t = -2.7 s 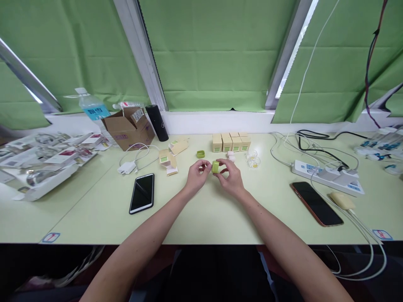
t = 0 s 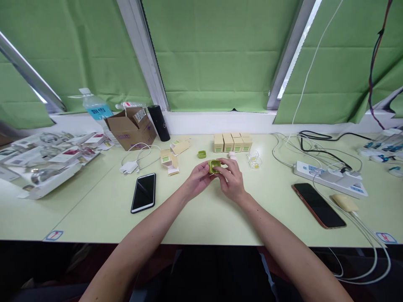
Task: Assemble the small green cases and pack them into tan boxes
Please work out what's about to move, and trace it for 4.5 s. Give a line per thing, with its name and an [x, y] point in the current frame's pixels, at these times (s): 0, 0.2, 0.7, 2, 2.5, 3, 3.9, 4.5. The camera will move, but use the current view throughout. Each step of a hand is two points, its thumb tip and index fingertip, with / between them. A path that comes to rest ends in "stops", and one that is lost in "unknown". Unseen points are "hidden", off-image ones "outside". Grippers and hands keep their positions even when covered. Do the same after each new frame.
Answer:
small white rounded insert: [233, 157] [233, 157] hidden [232, 156] [221, 163] [221, 165] [218, 165] [216, 162]
left hand: [211, 165]/[217, 164] [211, 166]/[218, 163] [207, 161]/[211, 161] [210, 163]/[212, 159] [212, 162]/[211, 160] [215, 165]/[213, 161] [217, 170]/[214, 155] [215, 166]/[210, 153]
right hand: [219, 172]/[211, 169] [219, 172]/[211, 170] [220, 169]/[218, 160] [230, 159]/[231, 154] [220, 164]/[219, 161] [218, 166]/[217, 163] [215, 166]/[214, 164] [216, 167]/[213, 162]

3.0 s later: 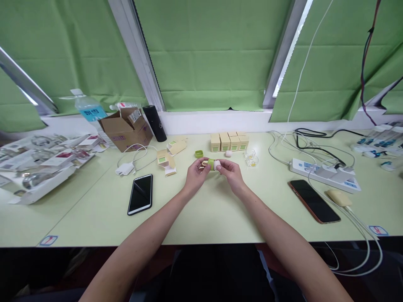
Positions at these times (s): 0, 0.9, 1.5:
left hand: [212, 164]/[210, 160] [214, 169]/[211, 155] [212, 166]/[206, 153]

